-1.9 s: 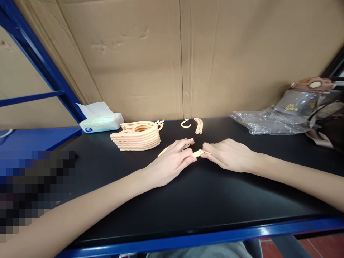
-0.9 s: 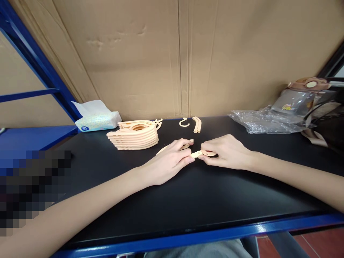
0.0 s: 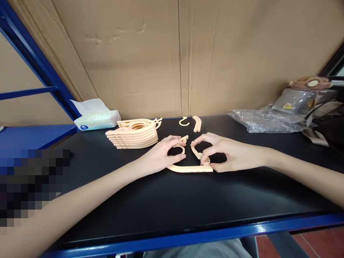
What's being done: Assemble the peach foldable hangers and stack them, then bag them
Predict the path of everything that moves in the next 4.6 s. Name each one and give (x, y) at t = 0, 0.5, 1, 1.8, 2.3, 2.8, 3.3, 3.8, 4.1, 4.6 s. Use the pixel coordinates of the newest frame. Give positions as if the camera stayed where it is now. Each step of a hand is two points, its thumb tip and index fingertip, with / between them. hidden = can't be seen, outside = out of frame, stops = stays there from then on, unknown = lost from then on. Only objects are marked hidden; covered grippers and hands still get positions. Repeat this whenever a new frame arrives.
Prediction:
peach foldable hanger: (184, 159) (181, 159) (182, 160) (186, 155) (189, 156) (198, 161) (194, 159) (193, 147) stops
left hand: (185, 155)/(188, 147) (182, 147)/(183, 141) (185, 149)/(183, 140) (179, 145)/(189, 144) (178, 149)/(189, 147) (182, 158)/(193, 146) (191, 172)/(193, 142) (190, 162)/(190, 137) (189, 163)/(191, 136) (189, 165)/(193, 136)
right hand: (212, 167)/(207, 171) (208, 173)/(204, 178) (210, 179)/(198, 176) (210, 150)/(196, 151) (213, 147)/(211, 154) (201, 154)/(204, 152) (201, 161)/(194, 145) (203, 144)/(215, 149) stops

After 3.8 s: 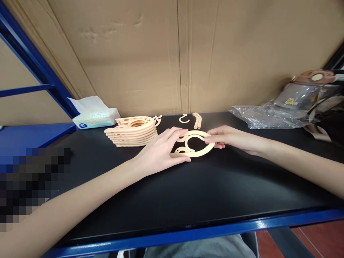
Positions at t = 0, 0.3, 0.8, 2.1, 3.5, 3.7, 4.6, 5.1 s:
peach foldable hanger: (193, 144) (194, 144) (193, 146) (193, 147) (131, 117) (132, 119) stops
left hand: (191, 159)/(190, 134) (190, 160)/(192, 133) (190, 162)/(194, 133) (190, 163)/(194, 134) (131, 124)/(133, 109) (131, 124)/(134, 110) (134, 125)/(137, 111) (132, 119)/(136, 106)
right hand: (204, 140)/(216, 146) (203, 142)/(214, 148) (203, 142)/(215, 147) (203, 142)/(212, 149) (200, 142)/(200, 147) stops

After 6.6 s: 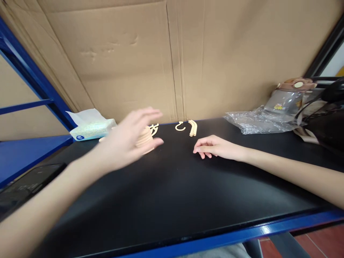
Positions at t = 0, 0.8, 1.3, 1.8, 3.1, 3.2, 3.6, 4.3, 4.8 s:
long curved peach hanger arm: (192, 128) (191, 128) (194, 137) (188, 160) (189, 162) (189, 162) (189, 162) stops
long curved peach hanger arm: (195, 128) (194, 128) (194, 134) (188, 156) (188, 157) (188, 157) (188, 158) stops
small peach hanger clip piece: (154, 131) (154, 131) (154, 131) (154, 131) (154, 131) (154, 132) (163, 136) (189, 150) (188, 151)
small peach hanger clip piece: (154, 126) (154, 126) (154, 126) (154, 126) (154, 127) (155, 128) (165, 132) (192, 144) (192, 147)
right hand: (195, 152)/(197, 156) (190, 127)/(195, 126) (201, 139)/(199, 133) (190, 162)/(190, 157) (160, 131)/(152, 130) (157, 132)/(149, 134) (167, 137)/(166, 141) (199, 149)/(193, 144) (197, 149)/(193, 148)

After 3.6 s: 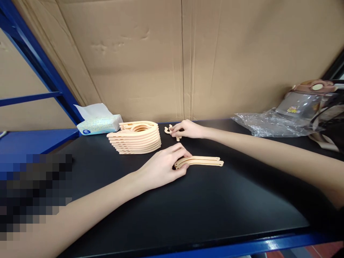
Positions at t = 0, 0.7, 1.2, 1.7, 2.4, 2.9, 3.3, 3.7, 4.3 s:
small peach hanger clip piece: (171, 133) (199, 150) (199, 151) (199, 152) (195, 154) stops
small peach hanger clip piece: (173, 130) (202, 144) (201, 147) (206, 149) stops
left hand: (187, 166)/(193, 161) (188, 166)/(194, 162) (187, 169)/(195, 160) (185, 157)/(193, 153) (183, 155)/(192, 154) (190, 157)/(196, 154) (190, 158)/(195, 156) (191, 159)/(196, 156) (190, 158)/(195, 153)
right hand: (174, 135)/(173, 139) (208, 149)/(202, 144) (207, 149)/(202, 148) (207, 150)/(202, 151) (207, 150)/(199, 150) (208, 147)/(200, 148) (208, 144)/(200, 135) stops

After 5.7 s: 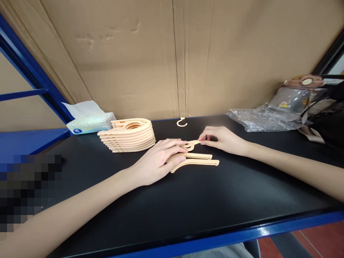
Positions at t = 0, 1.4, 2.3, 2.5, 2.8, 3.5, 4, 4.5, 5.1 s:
long curved peach hanger arm: (195, 162) (195, 162) (195, 162) (195, 162) (192, 160) (198, 160) (201, 160) (202, 168) (169, 152)
long curved peach hanger arm: (191, 156) (191, 156) (191, 156) (191, 156) (190, 156) (196, 155) (197, 165) stops
small peach hanger clip piece: (188, 148) (186, 146) (186, 142) stops
small peach hanger clip piece: (195, 143) (193, 141) (191, 139) stops
peach hanger hook: (182, 123) (182, 123) (182, 123) (182, 123) (182, 123) (185, 116) (196, 130) (196, 134) (194, 135)
left hand: (185, 157)/(190, 153) (181, 152)/(184, 149) (179, 152)/(182, 143) (181, 154)/(185, 146) (186, 164)/(184, 152) (184, 163)/(180, 158) (190, 168)/(182, 164) (186, 153)/(181, 154) (176, 139)/(179, 151)
right hand: (201, 143)/(200, 143) (203, 144)/(201, 142) (200, 141)/(197, 140) (201, 135)/(197, 132) (192, 123)/(189, 122) (189, 118)/(192, 123) (198, 136)/(199, 135) (196, 141)/(191, 131) (195, 142)/(190, 132)

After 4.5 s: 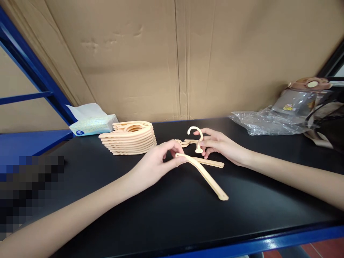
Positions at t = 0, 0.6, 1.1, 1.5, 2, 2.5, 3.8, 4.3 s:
long curved peach hanger arm: (204, 174) (170, 156) (167, 156) (173, 155) stops
left hand: (187, 157)/(182, 158) (178, 143)/(180, 154) (184, 155)/(178, 165) (185, 157)/(185, 163) (185, 159)/(189, 160) (187, 157)/(192, 156) (186, 160)/(198, 149) (186, 158)/(197, 151)
right hand: (198, 145)/(193, 134) (197, 146)/(192, 136) (195, 148)/(191, 140) (199, 142)/(201, 141) (198, 142)/(192, 137) (198, 141)/(196, 139) (198, 144)/(193, 132) (198, 144)/(195, 133)

